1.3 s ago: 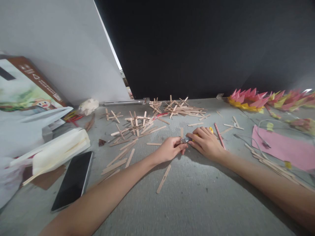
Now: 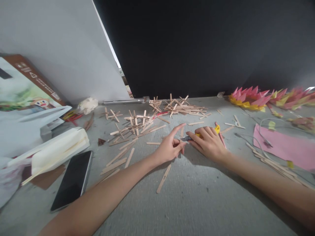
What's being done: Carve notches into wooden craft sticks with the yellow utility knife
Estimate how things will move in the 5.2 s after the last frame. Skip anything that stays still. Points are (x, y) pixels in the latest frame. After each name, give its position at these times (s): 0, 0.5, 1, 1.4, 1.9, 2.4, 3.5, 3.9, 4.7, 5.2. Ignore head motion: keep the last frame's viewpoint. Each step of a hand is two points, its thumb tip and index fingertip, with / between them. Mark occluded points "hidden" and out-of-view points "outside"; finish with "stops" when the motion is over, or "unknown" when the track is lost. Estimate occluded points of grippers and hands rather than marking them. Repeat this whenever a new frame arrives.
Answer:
yellow utility knife: (199, 135) (198, 141) (196, 144) (196, 146) (197, 144) (198, 143) (196, 141) (194, 140) (192, 141) (190, 142)
wooden craft stick: (182, 134) (184, 139) (185, 140) (186, 142) (184, 140) (186, 140) (187, 134) (190, 135) (188, 136) (187, 134)
left hand: (188, 143)/(184, 125) (189, 148)/(186, 130) (189, 150)/(188, 132) (190, 150)/(190, 133) (189, 149)/(187, 132) (192, 153)/(189, 133) (186, 136)/(186, 144) (188, 139)/(190, 147) (189, 143)/(185, 151) (185, 141)/(184, 151)
right hand: (191, 141)/(187, 135) (188, 142)/(189, 142) (189, 143)/(187, 146) (188, 145)/(188, 146) (190, 143)/(188, 144) (187, 143)/(188, 146) (196, 141)/(189, 140) stops

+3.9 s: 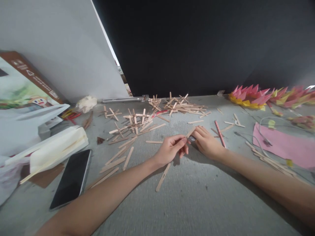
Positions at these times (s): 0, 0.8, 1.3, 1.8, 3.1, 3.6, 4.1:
yellow utility knife: (193, 139) (191, 139) (189, 140) (189, 139) (187, 140) stops
left hand: (187, 138)/(189, 146) (189, 141)/(184, 150) (185, 140)/(184, 149) (183, 140)/(185, 147) (183, 143)/(181, 150) stops
right hand: (194, 138)/(189, 140) (193, 140)/(188, 140) (193, 139)/(187, 139) (192, 140)/(188, 138) (195, 146)/(188, 142) (198, 149)/(189, 143) (198, 149)/(191, 145)

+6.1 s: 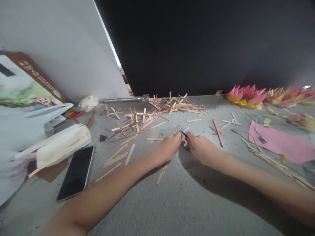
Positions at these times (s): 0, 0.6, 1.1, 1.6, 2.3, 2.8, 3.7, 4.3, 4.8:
left hand: (180, 139)/(180, 144) (177, 132)/(177, 137) (176, 133)/(177, 137) (177, 133)/(177, 136) (176, 132)/(178, 133) stops
right hand: (191, 142)/(189, 141) (189, 138)/(185, 132) (193, 145)/(187, 138) (190, 145)/(185, 133) (191, 146)/(186, 133) (190, 145)/(185, 132) (189, 143)/(182, 130) (191, 144)/(186, 129) (189, 144)/(185, 130)

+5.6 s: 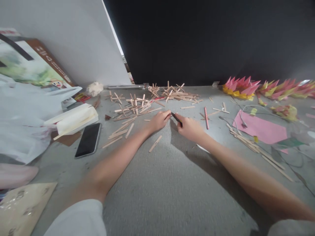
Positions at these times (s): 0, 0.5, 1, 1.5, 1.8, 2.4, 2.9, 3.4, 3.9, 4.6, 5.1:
yellow utility knife: (177, 119) (176, 121) (176, 121) (175, 121) (174, 122) (174, 121) (174, 121) (184, 107) (192, 106) (197, 106) (188, 114)
wooden craft stick: (173, 113) (174, 115) (175, 115) (174, 115) (174, 115) (174, 115) (175, 116) (169, 108) (179, 110) (179, 105) (166, 109)
left hand: (172, 116)/(170, 120) (171, 115)/(170, 120) (171, 115)/(171, 120) (170, 115)/(172, 120) (171, 115)/(172, 120) (171, 115)/(171, 119) (171, 116)/(172, 120) (167, 109)/(168, 112) (178, 111)/(176, 113) (178, 97)/(173, 113) (172, 109)/(169, 116)
right hand: (180, 125)/(175, 117) (179, 128)/(176, 116) (177, 127)/(175, 116) (176, 126)/(175, 115) (177, 128)/(176, 117) (177, 127)/(175, 116) (176, 127)/(176, 115) (183, 113)/(183, 111) (183, 108)/(184, 115) (187, 106)/(187, 111) (185, 116)/(182, 117)

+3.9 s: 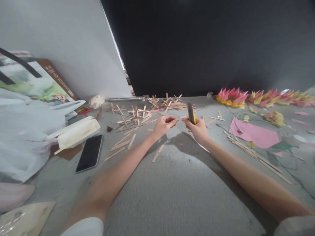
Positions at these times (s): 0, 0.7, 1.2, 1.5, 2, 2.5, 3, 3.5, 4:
yellow utility knife: (191, 115) (197, 115) (188, 123) (180, 128) stops
wooden craft stick: (180, 119) (181, 115) (168, 118) (173, 123) (173, 125) stops
left hand: (179, 120)/(177, 122) (179, 108)/(176, 122) (174, 119)/(171, 126) (174, 127)/(175, 134) (174, 128)/(175, 135) stops
right hand: (184, 118)/(185, 123) (188, 116)/(188, 120) (186, 125)/(183, 126) (180, 130)/(176, 127) (182, 130)/(175, 127) stops

